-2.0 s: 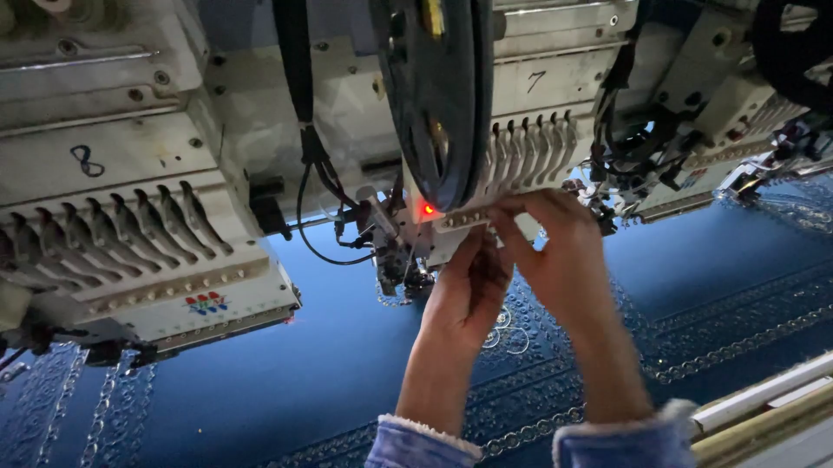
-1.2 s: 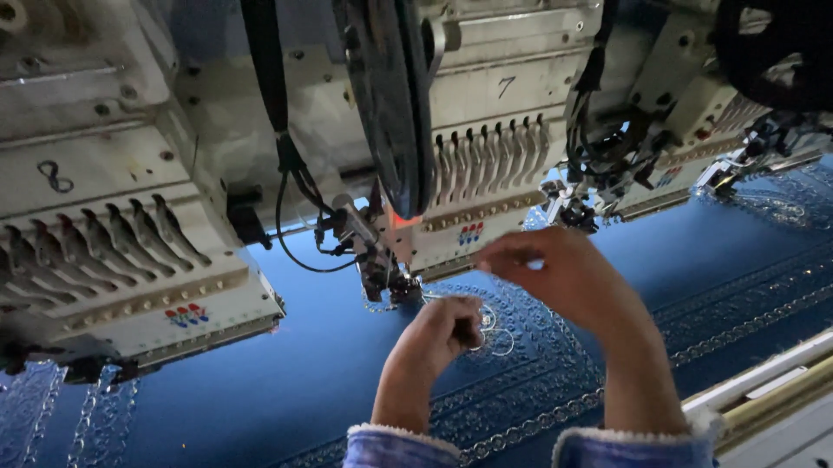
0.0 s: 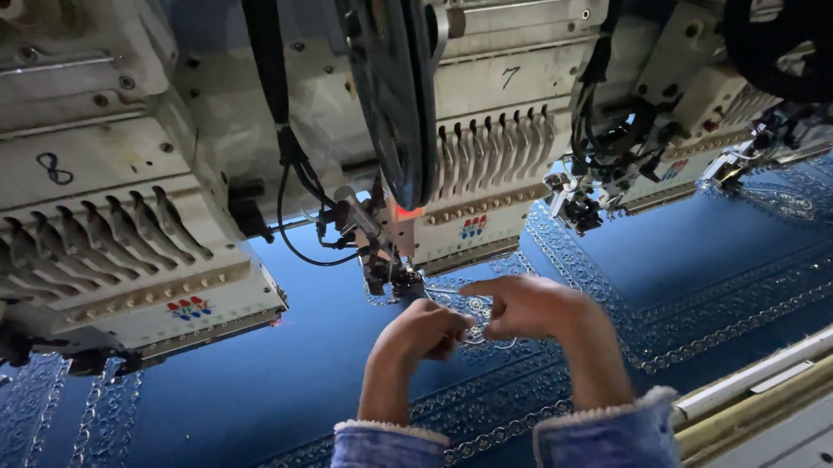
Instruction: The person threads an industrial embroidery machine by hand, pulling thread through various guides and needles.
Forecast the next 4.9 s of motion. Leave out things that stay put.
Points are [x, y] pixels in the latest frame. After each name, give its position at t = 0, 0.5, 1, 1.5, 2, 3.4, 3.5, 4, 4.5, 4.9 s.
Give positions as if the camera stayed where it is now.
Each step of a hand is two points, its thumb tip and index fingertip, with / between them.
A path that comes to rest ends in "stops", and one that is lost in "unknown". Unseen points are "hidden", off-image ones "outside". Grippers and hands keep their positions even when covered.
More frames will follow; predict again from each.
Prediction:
thin white embroidery thread: [466, 316] [468, 280] [470, 259] [466, 258] [462, 263] [436, 285] [443, 293] [443, 308] [445, 303] [445, 295]
left hand: [468, 326]/[463, 338] [468, 284]/[464, 297] [460, 273]/[459, 281] [463, 270]/[461, 275] [466, 272]/[457, 281] [475, 332]/[479, 330] [451, 308]/[452, 324] [450, 320]/[452, 318] [456, 337]/[466, 337] [456, 330]/[470, 324]
right hand: [487, 339]/[460, 293] [471, 271]/[469, 270] [474, 238]/[480, 233] [468, 237]/[473, 237] [458, 249]/[467, 251] [447, 292]/[440, 287] [455, 297]/[450, 294] [458, 314]/[446, 319] [443, 298]/[452, 294] [453, 281]/[444, 288]

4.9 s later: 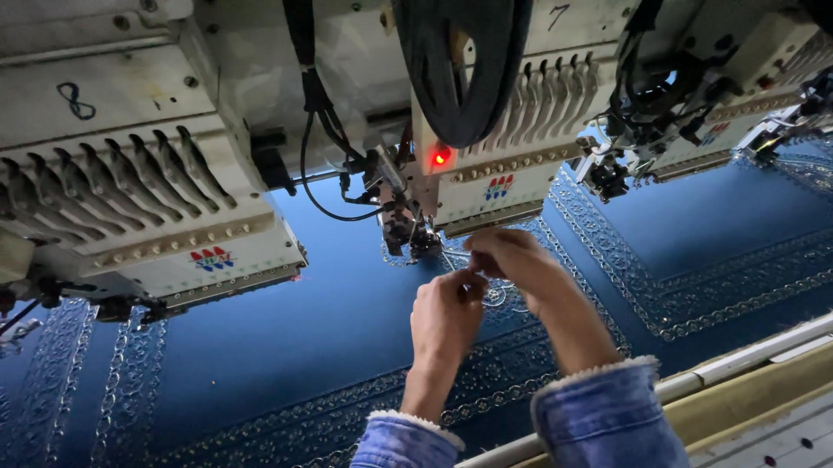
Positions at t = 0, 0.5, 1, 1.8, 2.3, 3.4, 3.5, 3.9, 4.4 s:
thin white embroidery thread: [465, 257] [465, 254] [463, 261] [474, 259] [479, 264] [476, 261] [475, 260] [487, 259] [515, 249]
left hand: [475, 291]/[490, 286] [483, 284]/[494, 279] [483, 284]/[494, 282] [500, 283]/[501, 283] [504, 290]/[502, 289] [499, 285]/[495, 284] [498, 286]/[496, 285] [516, 284]/[512, 280] [561, 259]/[564, 261]
right hand: [473, 243]/[463, 250] [465, 230]/[455, 234] [602, 228]/[583, 216] [715, 183]/[753, 193] [705, 176]/[702, 182] [674, 190]/[672, 186] [674, 186]/[671, 186] [687, 202]/[671, 210] [698, 171]/[687, 179]

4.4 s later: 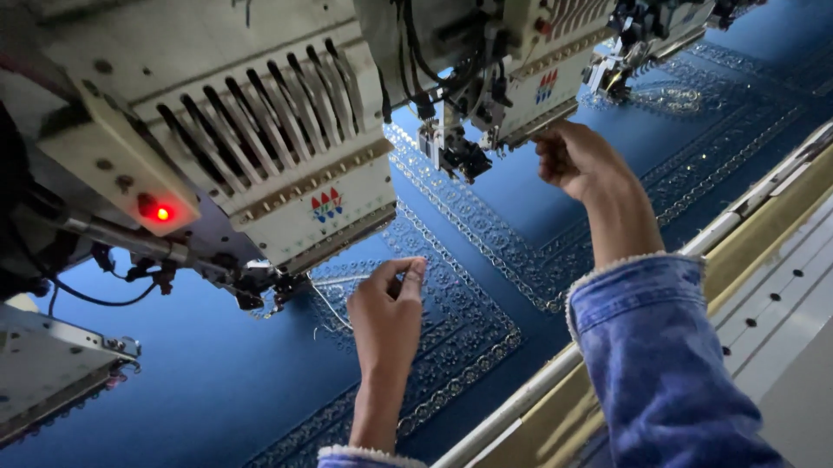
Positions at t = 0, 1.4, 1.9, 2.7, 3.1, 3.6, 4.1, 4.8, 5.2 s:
thin white embroidery thread: [364, 268] [303, 304] [296, 305] [355, 297] [349, 300] [331, 314] [325, 297] [321, 295] [314, 296]
left hand: [413, 265]/[424, 264] [329, 321]/[331, 339] [264, 320]/[259, 322] [352, 327]/[365, 317] [335, 310]/[350, 293] [349, 332]/[354, 323] [311, 310]/[319, 299] [308, 296]/[339, 313] [300, 303]/[314, 301]
right hand: [542, 128]/[536, 139] [344, 266]/[343, 271] [347, 278]/[342, 279] [360, 265]/[358, 263] [383, 345]/[379, 348] [351, 326]/[333, 323] [341, 294]/[340, 298] [338, 293]/[331, 298] [331, 302]/[330, 300]

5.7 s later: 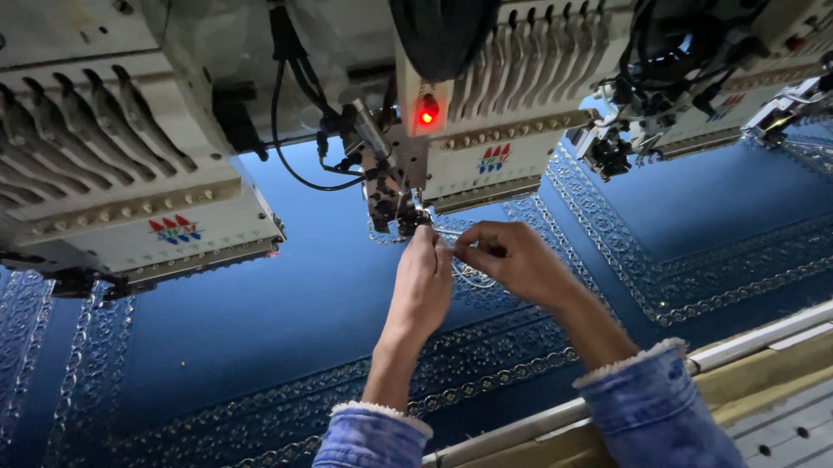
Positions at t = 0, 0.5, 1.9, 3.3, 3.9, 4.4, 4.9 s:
thin white embroidery thread: [445, 244] [459, 232] [462, 240] [458, 229] [464, 226] [461, 228] [457, 231]
left hand: [437, 244]/[447, 255] [444, 241]/[446, 228] [443, 228]/[453, 249] [445, 224]/[446, 240] [452, 252]/[460, 210] [458, 247]/[455, 224] [456, 249]/[448, 222]
right hand: [459, 252]/[452, 247] [472, 234]/[474, 227] [474, 243]/[466, 241] [468, 234]/[466, 226] [476, 225]/[478, 223] [473, 225]/[474, 222] [468, 229]/[470, 224]

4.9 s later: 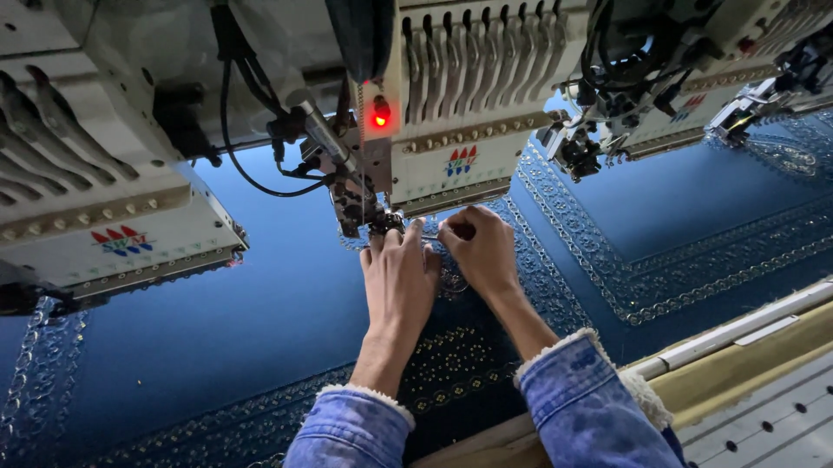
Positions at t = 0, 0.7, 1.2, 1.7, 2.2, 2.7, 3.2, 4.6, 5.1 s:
left hand: [429, 252]/[421, 224] [429, 250]/[421, 223] [428, 250]/[421, 221] [430, 251]/[425, 220] [430, 251]/[426, 220] [426, 239]/[422, 226] [431, 226]/[429, 226] [428, 229]/[430, 217] [422, 239]/[425, 236]

